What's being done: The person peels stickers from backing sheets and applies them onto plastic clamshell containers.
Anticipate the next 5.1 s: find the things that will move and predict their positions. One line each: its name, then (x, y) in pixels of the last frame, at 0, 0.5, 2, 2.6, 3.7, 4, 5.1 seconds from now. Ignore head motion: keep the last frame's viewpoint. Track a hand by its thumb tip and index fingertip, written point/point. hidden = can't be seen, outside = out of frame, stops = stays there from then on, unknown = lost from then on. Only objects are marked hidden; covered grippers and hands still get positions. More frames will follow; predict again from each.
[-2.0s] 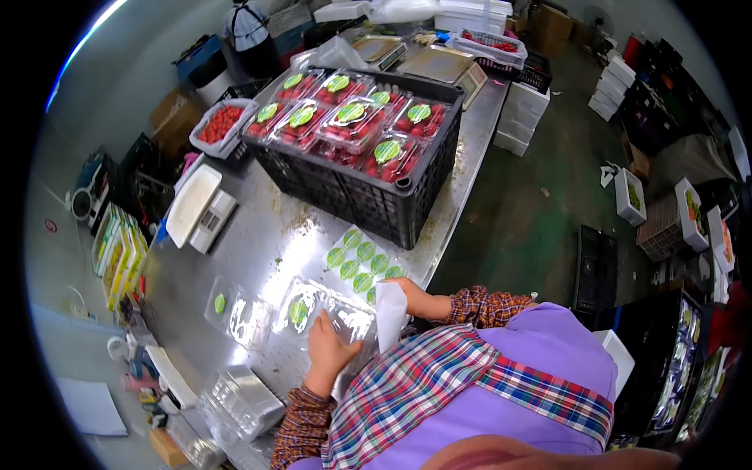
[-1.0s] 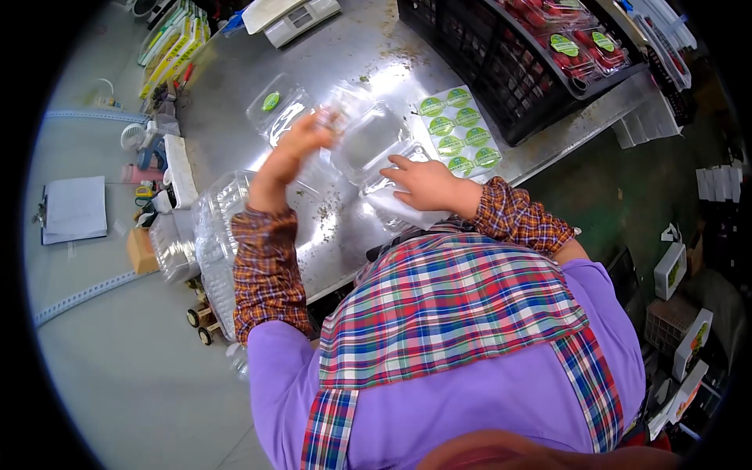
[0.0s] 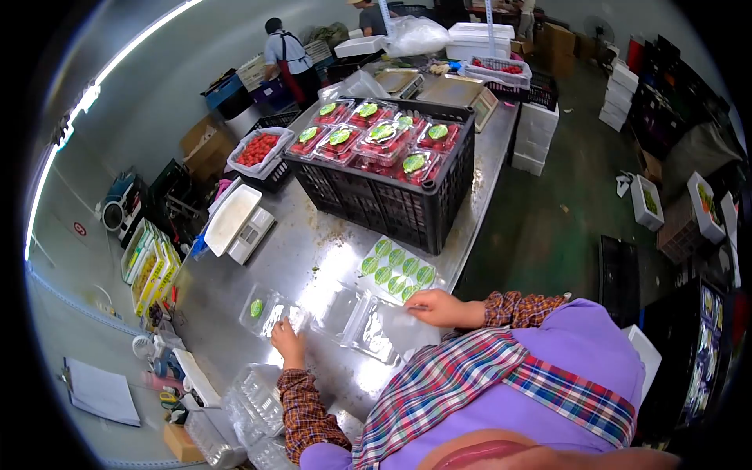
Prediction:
empty white backing sheet: (411, 333) (439, 309) (324, 238) stops
sheet of green stickers: (397, 271) (397, 271) (397, 271) (394, 270) (385, 291) (382, 290) (387, 300)
left hand: (297, 333)/(284, 317) (420, 327)/(387, 300) (386, 362)/(376, 357) (370, 377)/(363, 370) (369, 302)/(366, 296) (366, 303)/(365, 297) (375, 288)/(371, 279)
right hand: (413, 314)/(407, 308) (447, 306)/(435, 291) (363, 252)/(356, 229) (411, 274)/(405, 246) (384, 259)/(380, 257) (380, 252)/(378, 255) (378, 272)/(382, 280)

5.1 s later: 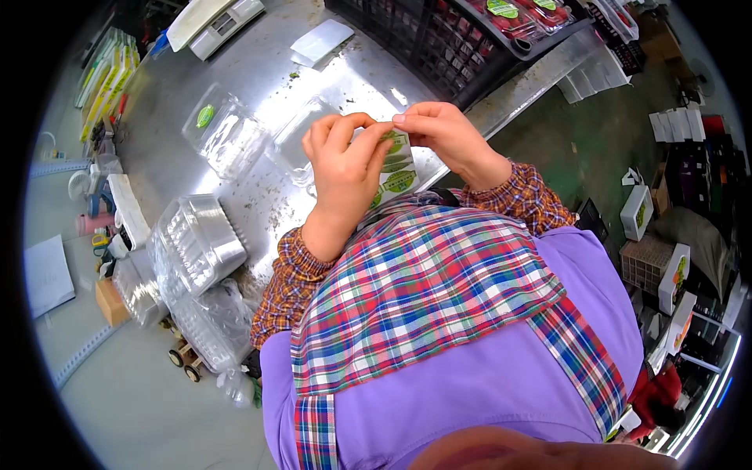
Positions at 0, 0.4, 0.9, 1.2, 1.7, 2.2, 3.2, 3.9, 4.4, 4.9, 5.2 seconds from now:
sheet of green stickers: (394, 162) (400, 166) (409, 175) (411, 180) (414, 182) (412, 176) (410, 153) (401, 162) (399, 161) (399, 163) (398, 166)
green oval sticker: hidden hidden hidden hidden (416, 165) (409, 167) (301, 131) (308, 136) stops
left hand: (385, 141)/(386, 126) (388, 143)/(390, 131) (401, 148)/(402, 142) (400, 153)/(402, 153) (398, 159)/(405, 159) (396, 157)/(401, 153) (301, 135)/(294, 119) (307, 140)/(301, 124) (309, 142)/(302, 126) (307, 141)/(300, 126) (307, 142)/(297, 122)
right hand: (397, 117)/(396, 129) (397, 122)/(397, 133) (407, 135)/(412, 142) (408, 140)/(410, 148) (414, 141)/(417, 153) (407, 139)/(408, 152) (453, 117)/(443, 122) (441, 130)/(432, 133) (438, 132)/(430, 138) stops

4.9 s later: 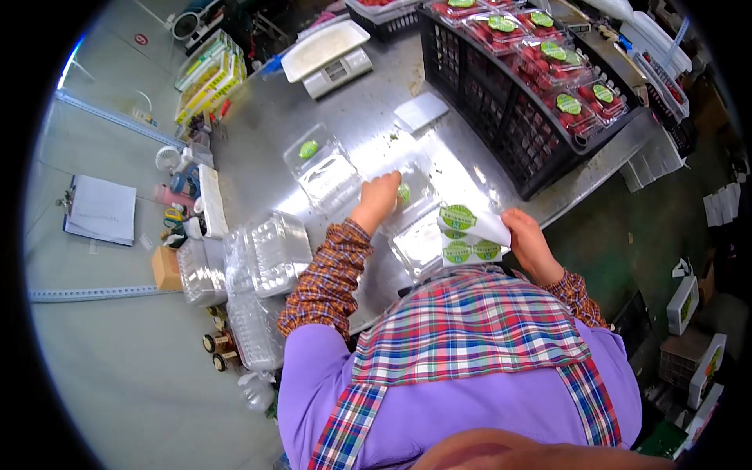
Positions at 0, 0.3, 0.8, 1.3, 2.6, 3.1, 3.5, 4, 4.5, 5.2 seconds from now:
sheet of green stickers: (472, 233) (471, 235) (479, 230) (511, 195) (492, 253) (468, 241) (490, 238) (495, 251) (500, 235) (501, 217)
clear plastic clamshell container: (416, 220) (416, 220) (416, 220) (418, 215) (433, 208) (425, 204) (327, 142) (329, 173) stops
clear plastic clamshell container: hidden hidden hidden hidden (470, 218) (470, 218) (470, 218) (470, 218) (433, 204) (444, 205)
green oval sticker: (402, 194) (403, 194) (397, 195) (398, 195) (405, 185) (402, 186) (354, 168) (312, 154) stops
left hand: (398, 198)/(395, 184) (398, 199)/(393, 180) (391, 187)/(383, 179) (440, 261)/(435, 212) (447, 215)/(420, 178) (442, 213)/(414, 178) (328, 155)/(307, 112) (340, 190)/(329, 155) (463, 242)/(458, 203) (485, 204)/(476, 168)
right hand: (504, 214)/(496, 216) (503, 214)/(497, 218) (521, 205)/(514, 207) (560, 178)/(557, 177) (466, 227)/(464, 226) (460, 230)/(457, 232) (482, 230)/(478, 236) (481, 238)/(482, 245) (482, 227)/(489, 231) (524, 206)/(521, 172)

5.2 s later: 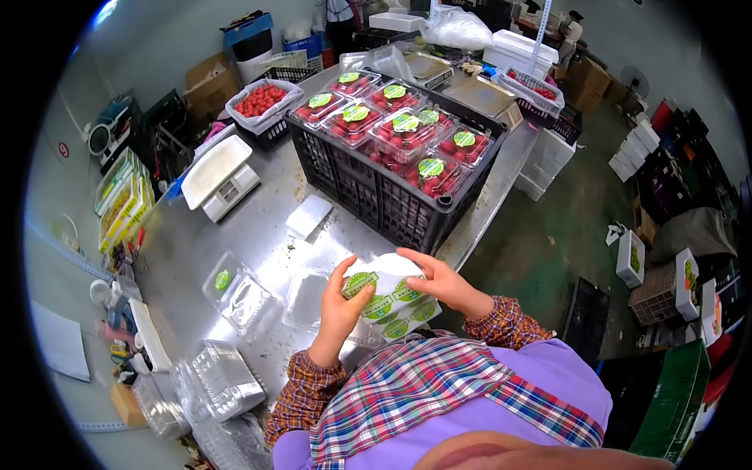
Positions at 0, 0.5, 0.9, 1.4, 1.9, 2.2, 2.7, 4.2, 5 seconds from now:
sheet of green stickers: (391, 295) (383, 301) (392, 317) (390, 319) (389, 318) (388, 318) (385, 300) (377, 309) (376, 311)
green oval sticker: hidden hidden (381, 296) (379, 310) (341, 303) (324, 300) (302, 295) (314, 292) (312, 294)
left hand: (373, 289)/(356, 260) (358, 291)/(351, 272) (381, 303)/(379, 290) (382, 312)/(382, 302) (378, 315)/(376, 310) (374, 319)/(375, 317) (302, 296)/(290, 290) (315, 300)/(302, 288) (307, 292)/(292, 288)
right hand: (407, 278)/(397, 248) (399, 286)/(387, 270) (393, 289)/(376, 277) (391, 300)/(373, 280) (389, 303)/(372, 288) (389, 298)/(370, 288) (412, 279)/(397, 274) (406, 290)/(390, 288) (407, 291)/(394, 289)

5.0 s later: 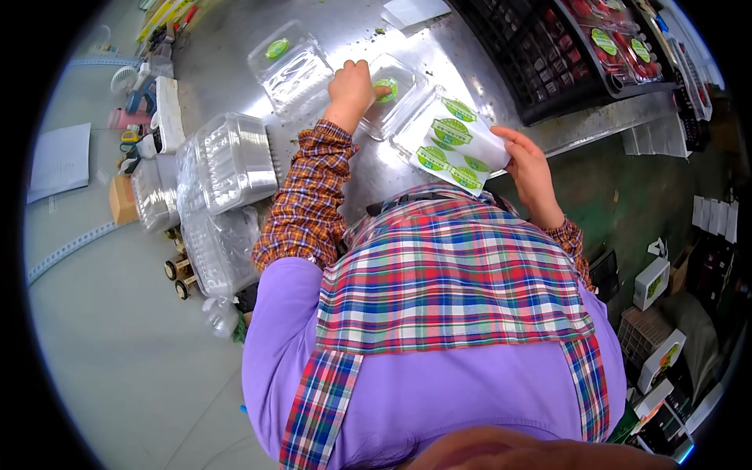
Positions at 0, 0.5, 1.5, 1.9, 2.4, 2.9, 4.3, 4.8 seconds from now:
sheet of green stickers: (459, 143) (529, 136) (474, 158) (477, 159) (501, 147) (522, 153) (494, 121) (468, 120)
clear plastic clamshell container: (408, 108) (405, 108) (411, 102) (405, 102) (399, 78) (256, 25) (298, 72) (298, 72)
green oval sticker: (385, 89) (382, 90) (376, 83) (376, 85) (298, 42) (231, 17) (279, 51) (279, 51)
green oval sticker: hidden hidden hidden hidden hidden hidden (473, 125) (441, 97)
left hand: (381, 84)/(364, 74) (456, 166)/(452, 103) (441, 120)/(410, 65) (438, 116)/(404, 69) (414, 102)/(385, 59) (279, 59)/(268, 9) (482, 139)/(465, 81) (438, 102)/(414, 63)
right hand: (508, 143)/(493, 131) (573, 133)/(563, 122) (481, 138)/(474, 134) (462, 127)/(464, 130) (506, 127)/(513, 135) (530, 127)/(534, 138) (527, 125)/(540, 125) (499, 128)/(506, 80)

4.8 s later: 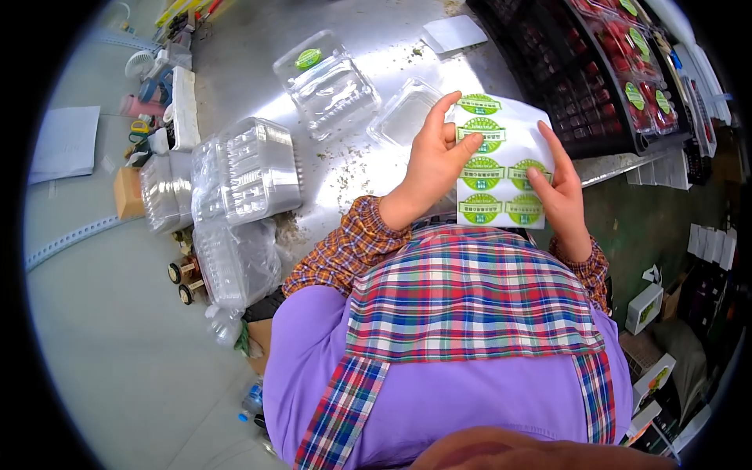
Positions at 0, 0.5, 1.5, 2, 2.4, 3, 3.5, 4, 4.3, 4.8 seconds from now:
sheet of green stickers: (503, 160) (515, 147) (537, 193) (540, 194) (528, 207) (515, 209) (531, 198) (520, 196) stops
green oval sticker: (481, 135) (492, 130) hidden hidden hidden (485, 230) (419, 116) stops
left hand: (478, 140)/(456, 97) (493, 146)/(491, 110) (513, 198)/(529, 191) (513, 194)/(523, 186) (502, 198)/(517, 191) (485, 254)/(495, 247) (419, 124)/(419, 103) (415, 121)/(419, 102) (413, 119)/(419, 100) (411, 106)/(390, 85)
right hand: (530, 170)/(540, 125) (536, 171)/(532, 136) (536, 189)/(526, 151) (540, 184)/(526, 154) (532, 183)/(510, 163) (532, 181)/(508, 156) (559, 182)/(545, 161) (540, 184)/(524, 166) stops

